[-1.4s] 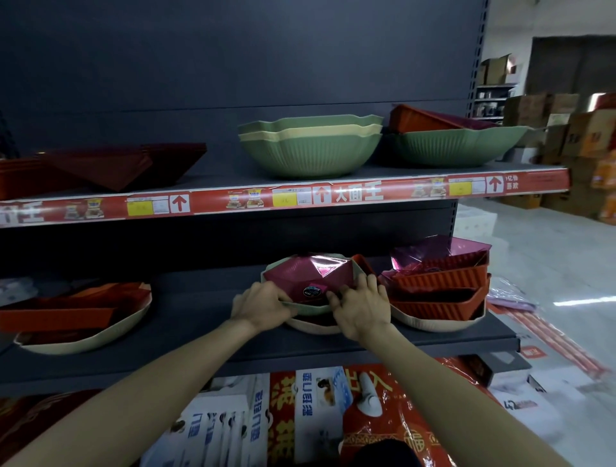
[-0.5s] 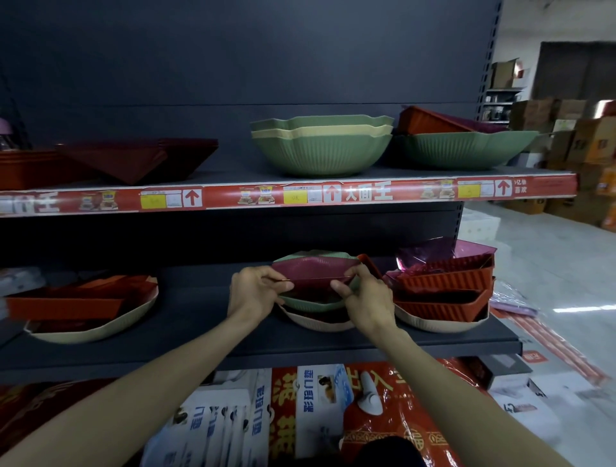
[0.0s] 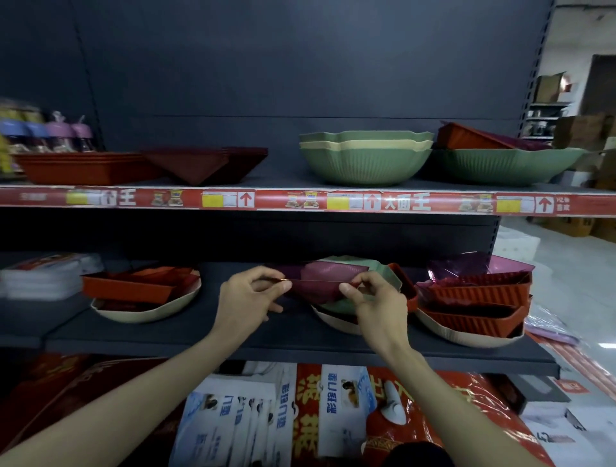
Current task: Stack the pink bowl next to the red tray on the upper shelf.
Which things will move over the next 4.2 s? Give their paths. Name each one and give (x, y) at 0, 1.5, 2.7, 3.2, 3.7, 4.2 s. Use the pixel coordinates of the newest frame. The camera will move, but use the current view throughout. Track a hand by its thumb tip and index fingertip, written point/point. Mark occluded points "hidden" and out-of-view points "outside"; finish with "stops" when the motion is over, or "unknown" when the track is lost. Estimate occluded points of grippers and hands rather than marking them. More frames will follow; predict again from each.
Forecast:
translucent pink faceted bowl: (316, 283) (135, 105) (196, 122) (202, 149) (208, 150) (208, 150)
left hand: (288, 281)/(284, 276) (23, 149)/outside (141, 124)/(130, 112) (153, 140)/(143, 137) (162, 152)/(141, 137) (163, 155)/(142, 140)
right hand: (344, 283)/(351, 289) (193, 151)/(207, 161) (217, 125)/(220, 132) (219, 150)/(227, 128) (206, 158)/(237, 130) (211, 165)/(242, 141)

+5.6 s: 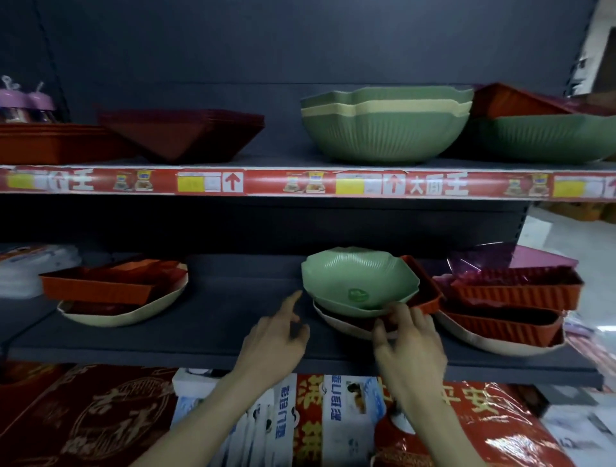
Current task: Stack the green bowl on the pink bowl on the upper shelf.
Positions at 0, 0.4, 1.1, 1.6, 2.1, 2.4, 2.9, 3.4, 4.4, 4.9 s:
green ribbed bowl: (359, 282) (359, 282) (358, 284) (353, 285) (325, 287) (315, 284) (329, 306) (336, 303) (403, 84) (407, 10)
left hand: (308, 320)/(302, 285) (318, 309)/(308, 271) (325, 307)/(321, 293) (300, 298)/(298, 275) (272, 289)/(286, 287) (259, 294)/(275, 292) (255, 316)/(272, 312) (215, 342)/(251, 319) (221, 21)/outside outside
right hand: (380, 326)/(386, 312) (377, 311)/(385, 299) (358, 315)/(382, 308) (367, 313)/(386, 309) (342, 324)/(362, 313) (356, 313)/(372, 285) (386, 325)/(388, 300) (468, 339)/(447, 291) outside outside

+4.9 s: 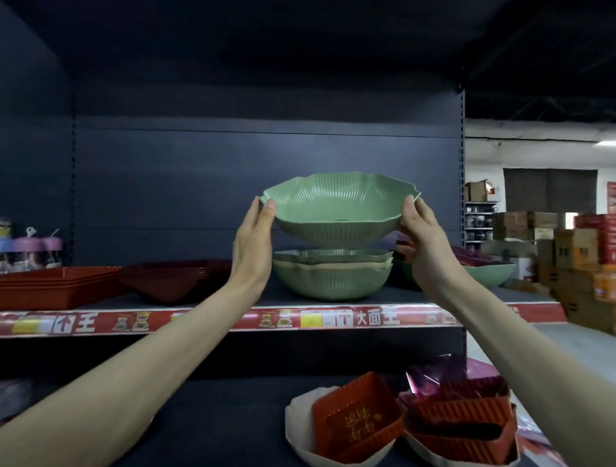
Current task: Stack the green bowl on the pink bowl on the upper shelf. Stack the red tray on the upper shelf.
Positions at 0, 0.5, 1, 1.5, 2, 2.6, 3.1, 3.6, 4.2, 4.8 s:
green ribbed bowl: (340, 208) (337, 233) (335, 251) (336, 251) (336, 250) (332, 246) stops
left hand: (273, 197)/(269, 199) (286, 217)/(278, 219) (284, 231)/(276, 240) (286, 240)/(271, 240) (286, 239)/(271, 240) (271, 244)/(269, 238) (298, 321)/(312, 335) (304, 425)/(312, 426) (330, 449)/(330, 455) (317, 448)/(322, 462)
right hand: (401, 195)/(396, 190) (385, 207)/(379, 211) (386, 225)/(374, 230) (386, 236)/(391, 238) (384, 238)/(396, 240) (394, 260)/(394, 258) (382, 342)/(382, 328) (375, 429)/(375, 413) (390, 443)/(387, 418) (386, 430)/(391, 425)

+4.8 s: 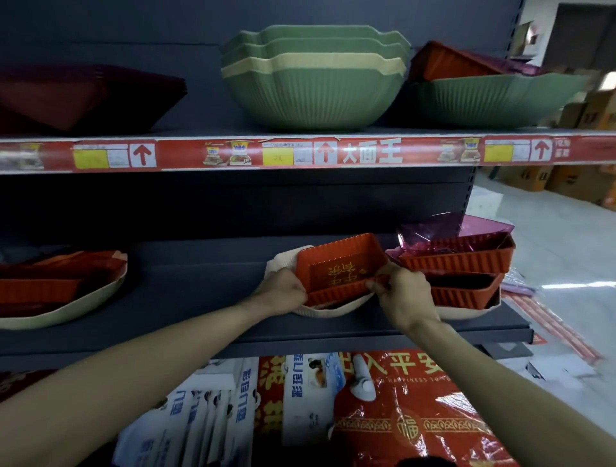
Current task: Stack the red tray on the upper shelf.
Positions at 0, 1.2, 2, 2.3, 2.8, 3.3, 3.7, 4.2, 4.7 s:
red ribbed square tray: (342, 270) (262, 259) (133, 206) outside outside outside outside outside outside
left hand: (295, 298)/(300, 308) (197, 265)/(201, 262) outside outside outside outside outside outside outside
right hand: (369, 282)/(374, 278) (307, 282)/(305, 272) (225, 218)/(221, 192) (67, 115)/(32, 70) outside outside outside outside outside

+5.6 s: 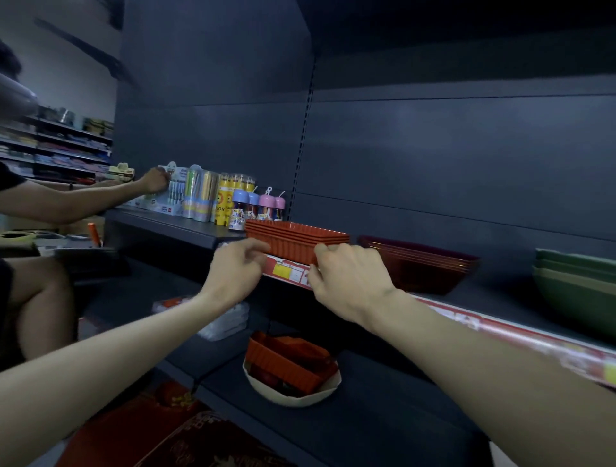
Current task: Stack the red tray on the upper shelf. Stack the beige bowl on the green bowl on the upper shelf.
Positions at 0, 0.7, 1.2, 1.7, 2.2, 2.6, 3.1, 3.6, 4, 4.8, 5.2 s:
beige ribbed bowl: (499, 456) (499, 456) (499, 456) (499, 456) outside outside outside outside outside outside outside
left hand: (260, 258)/(271, 251) (420, 408)/(427, 403) outside outside outside outside outside/(464, 455) outside outside outside outside
right hand: (312, 261)/(324, 263) (463, 425)/(471, 424) outside outside outside outside outside outside outside outside outside

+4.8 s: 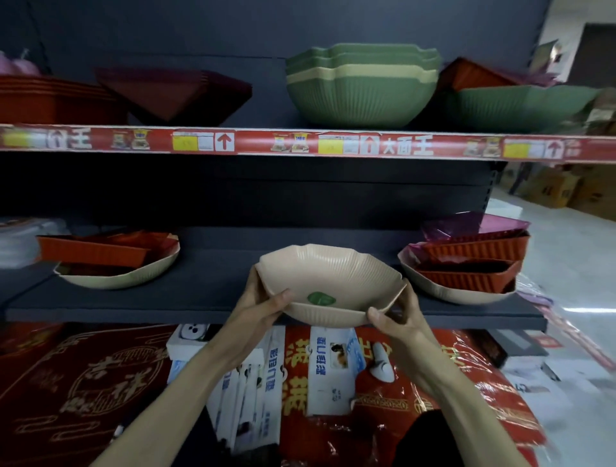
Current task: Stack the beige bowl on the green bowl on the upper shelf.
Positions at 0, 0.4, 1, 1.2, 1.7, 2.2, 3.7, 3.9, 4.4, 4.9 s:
beige ribbed bowl: (330, 285) (352, 278) (408, 110) (414, 27) outside outside (368, 44) stops
left hand: (295, 296)/(284, 265) (299, 305)/(275, 243) (313, 130)/(272, 39) (310, 19)/outside outside outside (332, 13)/(301, 42) (333, 6)/(304, 40) (338, 11)/(323, 39) (336, 81)/(308, 62)
right hand: (365, 323)/(387, 272) (416, 314)/(444, 242) (552, 185)/(539, 90) (532, 137)/(555, 25) outside outside (418, 32)/(429, 35) (422, 31)/(432, 32) (433, 17)/(447, 40) (427, 77)/(439, 66)

